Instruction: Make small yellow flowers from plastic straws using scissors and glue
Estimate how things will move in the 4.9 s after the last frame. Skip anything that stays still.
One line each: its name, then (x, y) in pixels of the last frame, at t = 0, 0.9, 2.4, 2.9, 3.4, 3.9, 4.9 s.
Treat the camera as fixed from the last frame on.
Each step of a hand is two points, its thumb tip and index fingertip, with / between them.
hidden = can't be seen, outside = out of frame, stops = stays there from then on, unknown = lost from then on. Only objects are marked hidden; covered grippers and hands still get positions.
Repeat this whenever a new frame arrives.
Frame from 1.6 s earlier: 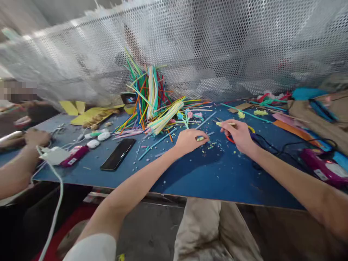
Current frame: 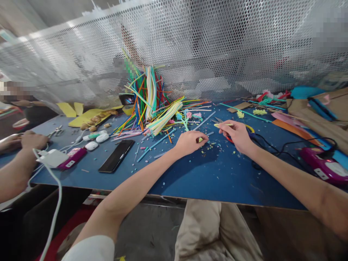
yellow straw flower stem: (222, 125) (218, 130) stops
left hand: (205, 141)/(207, 141) (207, 136)/(209, 134) (207, 137)/(212, 133) (206, 137)/(212, 125) stops
right hand: (219, 125)/(219, 129) (215, 131)/(214, 134) (215, 132)/(215, 133) (216, 128)/(216, 128) stops

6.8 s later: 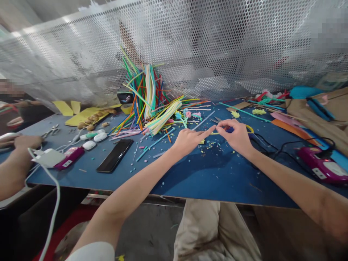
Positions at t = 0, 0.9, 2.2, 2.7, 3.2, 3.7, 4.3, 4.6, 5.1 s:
yellow straw flower stem: (215, 133) (212, 131) (214, 133) (215, 134) (217, 134) (212, 131) (211, 131) (215, 126) (212, 131)
left hand: (198, 138)/(212, 128) (200, 135)/(206, 130) (203, 132)/(204, 133) (203, 133)/(204, 135) (205, 133)/(207, 134) (203, 132)/(205, 131) (204, 131)/(205, 130) (204, 131)/(204, 131) (208, 138)/(206, 137)
right hand: (218, 128)/(217, 129) (240, 136)/(238, 134) unknown

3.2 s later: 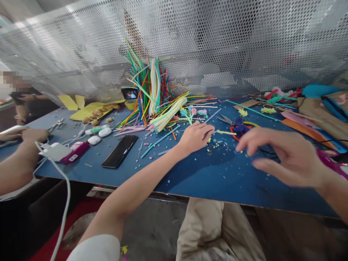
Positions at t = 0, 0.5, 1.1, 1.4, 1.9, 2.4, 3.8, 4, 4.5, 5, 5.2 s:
yellow straw flower stem: (226, 133) (220, 129) (220, 130) (224, 124) (220, 129) stops
right hand: (242, 156)/(241, 149) (225, 130)/(223, 122) (226, 132)/(225, 121) (229, 126)/(226, 126) (226, 131)/(224, 131) (230, 130)/(228, 126) (223, 135)/(219, 132) (222, 134)/(218, 134) stops

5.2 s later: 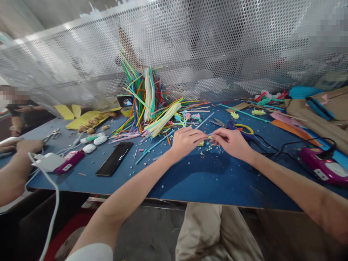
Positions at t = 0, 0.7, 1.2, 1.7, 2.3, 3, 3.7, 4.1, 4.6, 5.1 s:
yellow straw flower stem: (210, 136) (211, 134) (212, 134) (212, 125) (215, 125) (213, 132) (212, 131) (212, 131) (210, 129) (209, 130)
left hand: (206, 139)/(207, 137) (207, 138)/(209, 134) (207, 140)/(208, 140) (207, 141)/(207, 140) (207, 140)/(206, 139) (204, 137)/(203, 137) (203, 134)/(203, 132) (203, 134)/(203, 134) (200, 133)/(201, 133) (199, 133)/(200, 133)
right hand: (213, 137)/(210, 139) (214, 136)/(214, 140) (214, 135)/(214, 138) (219, 135)/(215, 127) (217, 135)/(214, 135) (219, 132)/(215, 128) (217, 133)/(216, 130) (218, 133)/(217, 131) (242, 129)/(245, 121) (237, 135)/(237, 128)

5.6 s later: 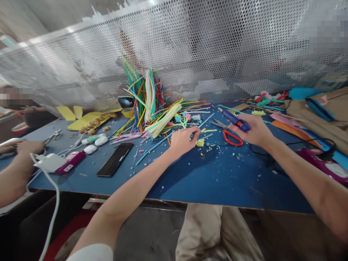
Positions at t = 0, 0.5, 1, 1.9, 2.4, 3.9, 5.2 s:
blue hot glue gun: (235, 121) (227, 138) (228, 135) (230, 130) (232, 132) (238, 133) (238, 133)
right hand: (229, 127)/(235, 128) (221, 145)/(224, 140) unknown

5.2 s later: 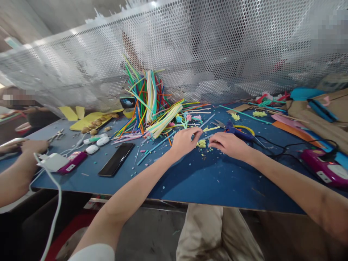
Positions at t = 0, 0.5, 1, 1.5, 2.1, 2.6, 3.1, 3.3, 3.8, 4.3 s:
left hand: (201, 133)/(203, 133) (201, 133)/(202, 133) (201, 134)/(202, 135) (202, 134)/(202, 135) (202, 134)/(204, 135) (206, 137)/(207, 138) (207, 138)/(207, 137) (209, 139)/(208, 133) (207, 138)/(207, 135) (207, 137)/(207, 136)
right hand: (209, 145)/(209, 146) (213, 147)/(208, 147) (217, 146)/(220, 151) (215, 145)/(210, 145) (218, 137)/(214, 138) (217, 138)/(214, 137) stops

